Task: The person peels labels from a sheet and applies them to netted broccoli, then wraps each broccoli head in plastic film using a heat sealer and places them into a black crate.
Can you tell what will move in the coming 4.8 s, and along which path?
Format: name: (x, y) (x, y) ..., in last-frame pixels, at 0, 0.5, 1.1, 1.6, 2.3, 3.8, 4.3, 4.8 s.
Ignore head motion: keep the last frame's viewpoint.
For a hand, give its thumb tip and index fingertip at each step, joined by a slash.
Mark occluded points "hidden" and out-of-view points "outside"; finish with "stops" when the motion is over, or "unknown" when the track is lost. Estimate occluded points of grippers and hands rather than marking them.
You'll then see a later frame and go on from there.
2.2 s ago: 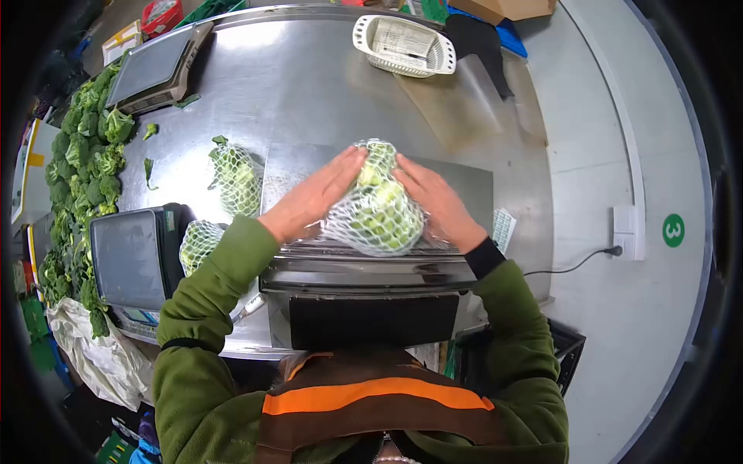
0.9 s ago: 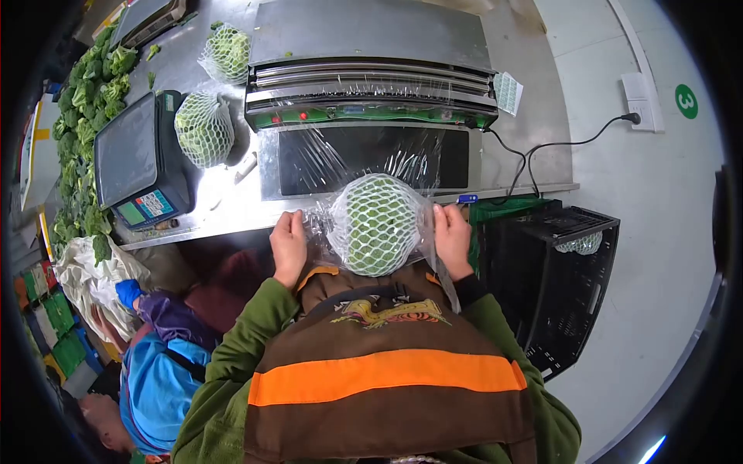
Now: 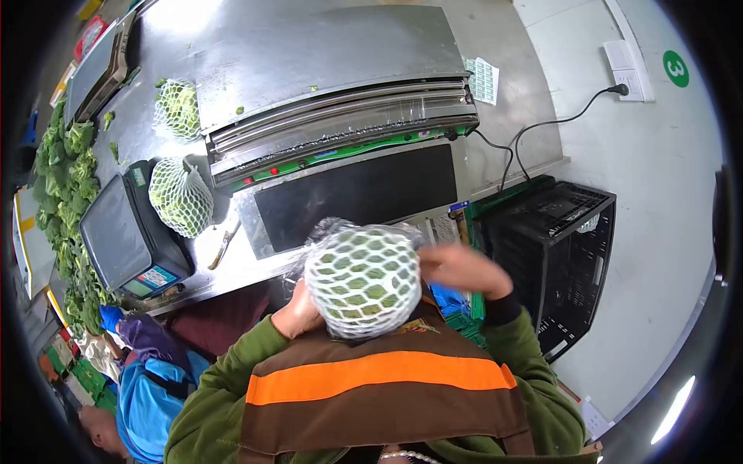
broccoli head in white foam net: (363, 281) (411, 273) (605, 282) (580, 250) (575, 276) stops
large broccoli head in white foam net: (181, 196) (181, 196) (181, 196) (181, 196) (181, 196) (175, 200) (152, 219) (151, 94)
left hand: (338, 273)/(353, 266) (383, 310)/(380, 284) (594, 299)/(614, 257) (567, 240)/(569, 211) (533, 236)/(537, 213) (171, 217)/(173, 211) (154, 239)/(156, 239) (155, 133)/(155, 131)
right hand: (417, 272)/(400, 256) (478, 225)/(433, 238) (601, 299)/(616, 282) (578, 252)/(589, 254) (601, 255)/(610, 256) (155, 200)/(157, 166) (157, 214)/(140, 175) (143, 43)/outside

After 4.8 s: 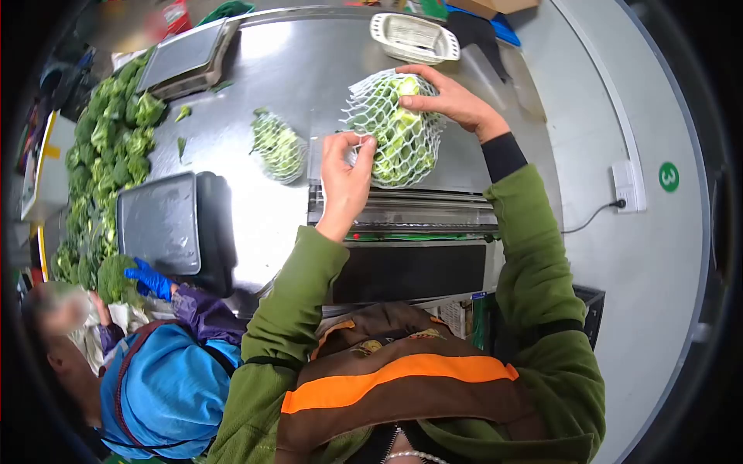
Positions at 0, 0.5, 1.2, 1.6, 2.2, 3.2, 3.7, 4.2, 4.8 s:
large broccoli head in white foam net: (394, 128) (413, 152) (413, 152) (397, 159) (414, 267) (390, 313) (400, 319) (432, 325) (463, 357)
clear plastic wrapping film: hidden hidden (428, 226) (396, 188) (426, 244) (388, 268) (387, 271) hidden hidden
left hand: (372, 145)/(364, 144) (342, 170)/(337, 160) (327, 191)/(325, 186) (375, 130)/(385, 111) (418, 288)/(405, 282) (343, 316)/(341, 324) (399, 314)/(397, 301) (414, 306)/(418, 304) (473, 323)/(475, 317)
right hand: (405, 103)/(400, 76) (470, 161)/(475, 143) (494, 218)/(494, 217) (429, 145)/(431, 129) (454, 278)/(435, 264) (438, 305)/(437, 311) (392, 341)/(386, 341) (476, 277)/(470, 273) (466, 331)/(461, 330)

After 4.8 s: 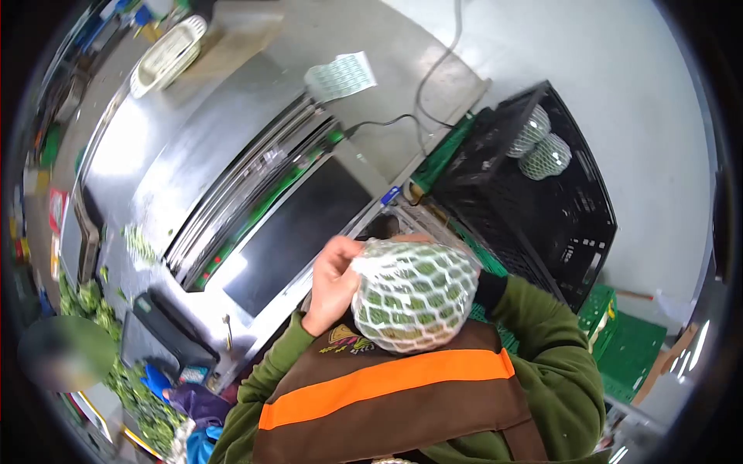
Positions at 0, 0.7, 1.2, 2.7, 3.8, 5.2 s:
large broccoli head in white foam net: (413, 293) (583, 204) (555, 186) hidden (553, 181) (553, 181)
leafy broccoli head in white foam net: (141, 246) (141, 246) (141, 246) (141, 246) (163, 159) (172, 152)
left hand: (364, 264)/(366, 253) (586, 215)/(592, 173) (545, 184)/(566, 163) (131, 267)/(123, 275) (145, 164)/(150, 153) (151, 155)/(144, 145)
right hand: (390, 262)/(387, 262) (587, 226)/(595, 204) (554, 189)/(576, 192) (123, 217)/(118, 205) (156, 169)/(157, 130) (73, 285)/(45, 254)

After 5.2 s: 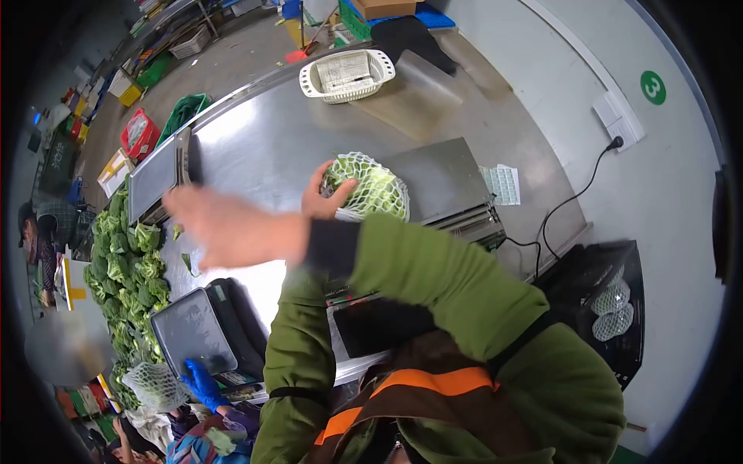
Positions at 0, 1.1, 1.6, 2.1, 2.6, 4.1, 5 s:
leafy broccoli head in white foam net: (367, 190) (372, 191) (372, 191) (402, 286) (432, 356) (449, 374) (525, 324)
clear plastic wrapping film: hidden (384, 267) (371, 197) (402, 269) (425, 322) hidden hidden
left hand: (352, 182)/(337, 163) (321, 290)/(323, 285) (321, 160)/(328, 142) (392, 326)/(385, 293) (404, 384)/(399, 392) (441, 361)/(448, 345) (488, 304)/(492, 296)
right hand: (201, 261)/(175, 202) (448, 246)/(448, 239) (402, 158)/(399, 142) (439, 301)/(422, 272) (474, 343)/(472, 351) (502, 278)/(492, 273) (590, 353)/(584, 338)

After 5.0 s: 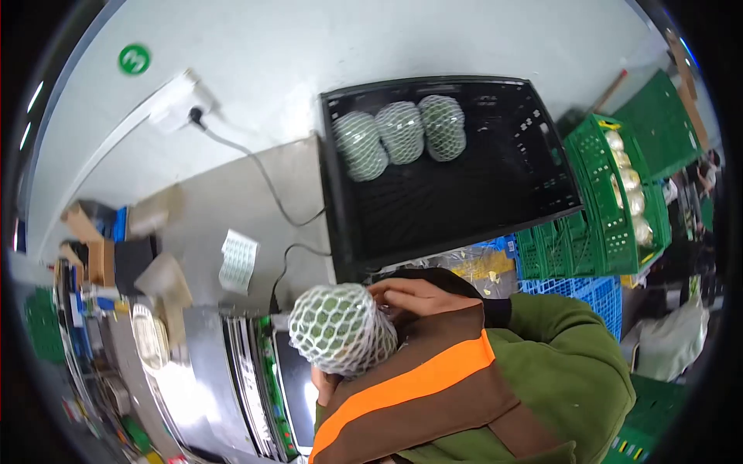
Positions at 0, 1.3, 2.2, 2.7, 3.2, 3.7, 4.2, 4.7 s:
leafy broccoli head in white foam net: (341, 328) (482, 125) hidden hidden hidden hidden hidden hidden
small broccoli head in white foam net: outside outside outside outside (208, 411) stops
clear plastic wrapping film: hidden hidden hidden hidden hidden (249, 418) (216, 455) (220, 413)
left hand: (306, 359)/(309, 342) (450, 142)/(450, 109) outside outside (202, 421)/(210, 412) (267, 453)/(260, 451) outside (212, 425)/(194, 415)
right hand: (387, 299)/(365, 293) (466, 159)/(457, 144) outside outside (208, 420)/(191, 412) (236, 362)/(228, 362) (182, 403)/(181, 398) (200, 387)/(190, 398)

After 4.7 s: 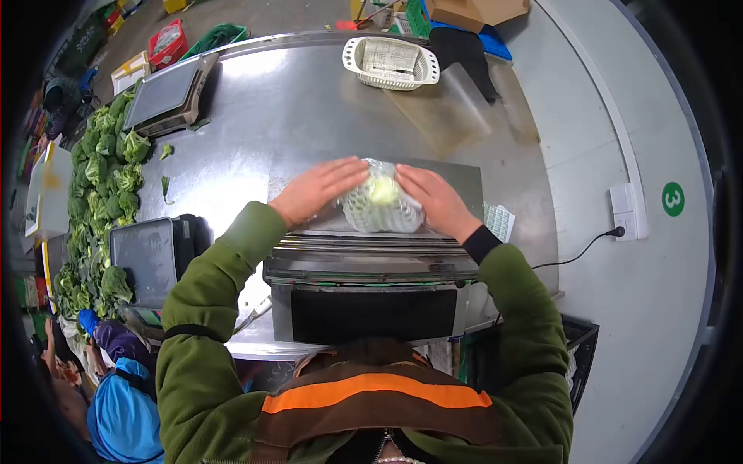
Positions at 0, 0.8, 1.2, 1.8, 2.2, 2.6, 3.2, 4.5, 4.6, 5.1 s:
small broccoli head in white foam net: (382, 200) (380, 337) (376, 326) (342, 407) (327, 386) (372, 387) (429, 372) hidden hidden hidden
clear plastic wrapping film: (377, 226) (378, 302) (379, 294) hidden hidden hidden hidden hidden hidden hidden
left hand: (338, 192)/(371, 176) (315, 340)/(320, 343) (347, 310)/(337, 313) (346, 371)/(343, 364) (316, 353)/(319, 353) (368, 357)/(355, 359) (420, 334)/(426, 338) (225, 310)/(223, 301) (203, 306)/(202, 298) (200, 304)/(201, 296)
right hand: (414, 199)/(399, 177) (433, 342)/(421, 349) (399, 308)/(403, 302) (383, 440)/(400, 432) (339, 341)/(334, 342) (370, 407)/(362, 367) (441, 398)/(445, 337) (342, 274)/(339, 262) (282, 278)/(277, 265) (217, 320)/(212, 313)

